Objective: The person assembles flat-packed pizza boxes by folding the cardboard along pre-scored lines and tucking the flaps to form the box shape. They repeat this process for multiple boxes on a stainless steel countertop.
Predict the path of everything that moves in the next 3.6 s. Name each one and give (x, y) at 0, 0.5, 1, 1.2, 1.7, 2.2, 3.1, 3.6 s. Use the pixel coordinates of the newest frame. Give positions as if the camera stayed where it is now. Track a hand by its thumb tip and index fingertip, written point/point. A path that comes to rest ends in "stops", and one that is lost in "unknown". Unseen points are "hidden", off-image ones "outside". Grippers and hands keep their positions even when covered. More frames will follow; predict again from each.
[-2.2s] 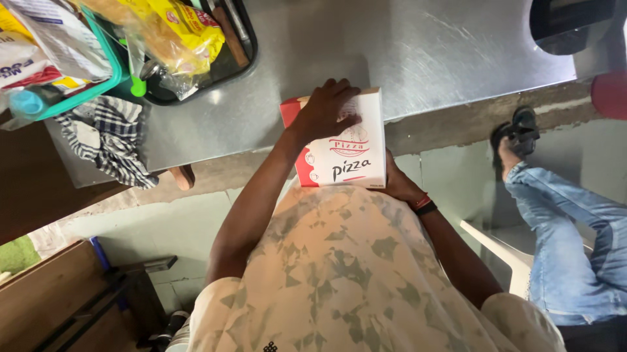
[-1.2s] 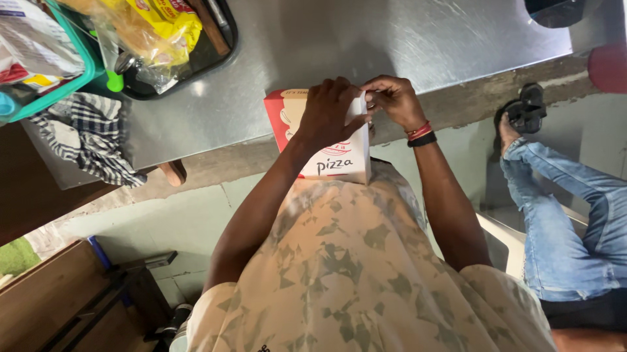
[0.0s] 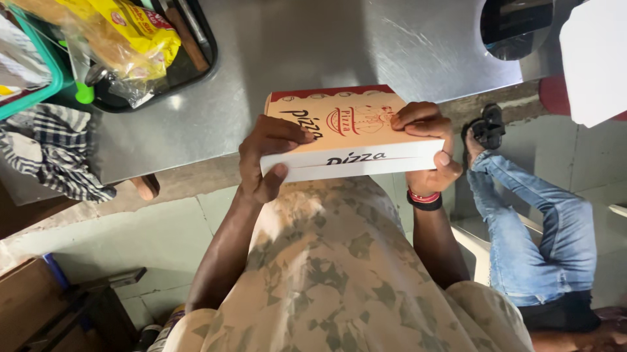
red and white cardboard pizza box: (348, 132) (353, 126) (351, 124) (339, 117) (328, 102) (296, 116) (329, 120) (321, 91)
left hand: (286, 161)/(292, 145) (277, 203)/(296, 145) (324, 184)/(297, 152) (315, 179)/(290, 154) (336, 147)/(326, 107) (316, 153)/(315, 124) (329, 157)/(329, 128) (283, 141)/(270, 106)
right hand: (441, 159)/(411, 133) (427, 159)/(441, 128) (388, 189)/(422, 141) (374, 176)/(405, 135) (358, 132)/(368, 112) (359, 156)/(409, 97) (328, 165)/(340, 136) (359, 122)/(358, 102)

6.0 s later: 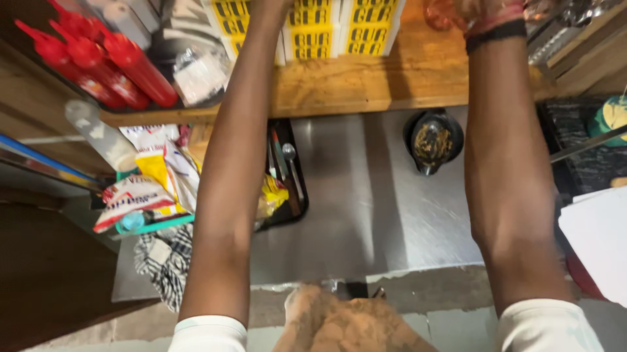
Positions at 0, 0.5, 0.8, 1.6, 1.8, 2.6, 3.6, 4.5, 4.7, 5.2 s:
red and white cardboard pizza box blank: (602, 237) (602, 237) (602, 237) outside outside (443, 252) (401, 259) (395, 256) (393, 257) (392, 247)
left hand: (311, 27)/(301, 28) (378, 198)/(372, 181) (451, 331)/(452, 322) (545, 263)/(535, 252) (567, 260)/(554, 258) (363, 257)/(360, 253) (423, 280)/(411, 252) (393, 254)/(366, 250) (395, 257)/(381, 258) (406, 260)/(387, 250)
right hand: (441, 3)/(437, 4) (447, 230)/(444, 228) (575, 347)/(569, 346) (606, 314)/outside (606, 313)/(615, 315) (517, 263)/(527, 257) (415, 262)/(428, 237) (415, 263)/(419, 241) (411, 261)/(411, 239) (414, 260)/(416, 236)

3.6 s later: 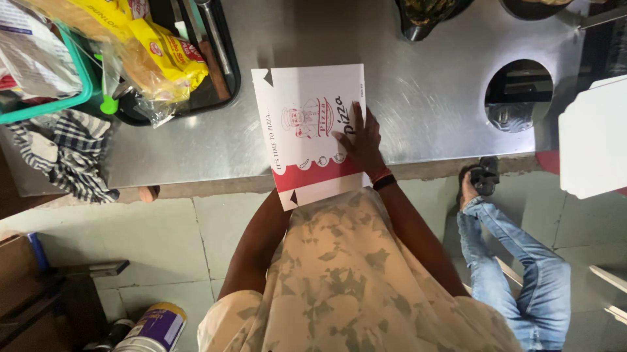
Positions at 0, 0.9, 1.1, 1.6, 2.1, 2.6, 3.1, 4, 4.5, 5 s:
red and white cardboard pizza box blank: (315, 132) (296, 139) (295, 140) (295, 125) (295, 133) (302, 120) (306, 124) (317, 121) (322, 121) (323, 125)
left hand: (337, 158)/(329, 123) (295, 127)/(262, 119) (293, 133)/(278, 132) (300, 140)/(275, 124) (333, 164)/(328, 149) (314, 160)/(295, 138) (287, 153)/(257, 137) (299, 146)/(257, 126) (270, 135)/(262, 129) (265, 127)/(272, 128)
right hand: (334, 135)/(357, 104) (331, 138)/(345, 109) (325, 136)/(334, 106) (326, 136)/(338, 103) (341, 142)/(361, 94) (370, 127)/(374, 118) (375, 134)/(383, 126) (349, 135)/(380, 103) (373, 107)/(383, 99) (396, 103)/(381, 104)

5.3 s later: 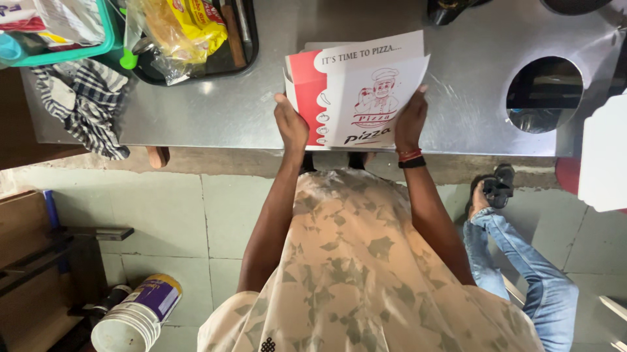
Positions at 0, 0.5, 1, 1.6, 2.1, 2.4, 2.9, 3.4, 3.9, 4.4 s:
red and white cardboard pizza box blank: (357, 94) (338, 118) (362, 83) (344, 78) (339, 75) (330, 80) (322, 72) (322, 74) (329, 76) (330, 77)
left hand: (279, 92)/(304, 103) (303, 110)/(319, 105) (324, 154)/(332, 149) (384, 132)/(392, 84) (379, 135)/(391, 82) (374, 82)/(387, 72) (367, 62)/(371, 63) (370, 80)/(376, 79) (364, 92)/(384, 79) (364, 94)/(383, 79)
right hand: (425, 88)/(403, 87) (402, 91)/(393, 85) (444, 83)/(432, 66) (413, 87)/(417, 78) (401, 85)/(401, 83) (387, 88)/(387, 82) (396, 110)/(394, 111) (390, 117)/(394, 116) (382, 114)/(392, 108) (377, 108)/(394, 99)

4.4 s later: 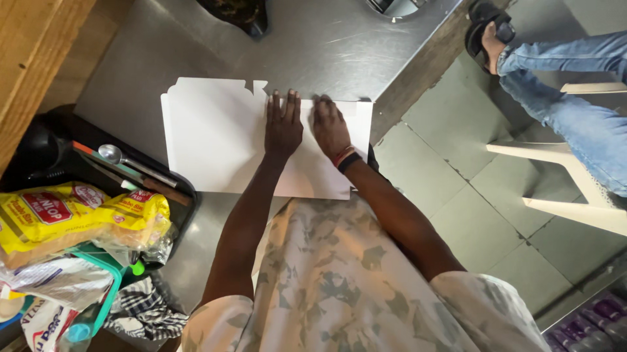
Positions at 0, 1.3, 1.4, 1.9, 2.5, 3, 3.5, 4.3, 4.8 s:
red and white cardboard pizza box blank: (263, 140) (265, 111) (264, 112) (266, 111) (269, 101) (267, 103) (265, 89) (269, 82) (280, 78)
left hand: (296, 119)/(295, 96) (298, 159)/(300, 150) (297, 156)/(299, 148) (294, 134)/(292, 130) (295, 138)/(290, 108) (294, 143)/(287, 115) (242, 162)/(229, 138) (257, 173)/(257, 165) (262, 163)/(242, 148)
right hand: (315, 117)/(318, 98) (344, 145)/(337, 137) (342, 144)/(335, 136) (343, 129)/(339, 119) (300, 145)/(295, 106) (349, 136)/(345, 90) (362, 122)/(354, 104) (288, 142)/(284, 141) (293, 137)/(283, 129)

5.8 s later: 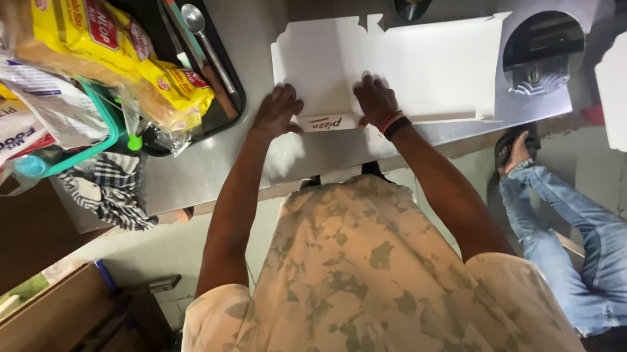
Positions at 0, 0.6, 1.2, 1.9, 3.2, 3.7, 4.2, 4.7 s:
red and white cardboard pizza box blank: (382, 72) (352, 119) (353, 78) (346, 68) (336, 70) (337, 69) (341, 70) (352, 70)
left hand: (300, 134)/(296, 111) (304, 121)/(291, 80) (279, 114)/(276, 109) (343, 143)/(340, 132) (346, 126)/(353, 103) (343, 128)/(353, 100) (355, 115)/(348, 105) (311, 104)/(313, 103)
right hand: (360, 125)/(357, 91) (326, 183)/(329, 177) (364, 152)/(362, 150) (375, 147)/(369, 131) (357, 117)/(368, 107) (369, 144)/(391, 111) (404, 162)/(407, 125) (329, 139)/(334, 120)

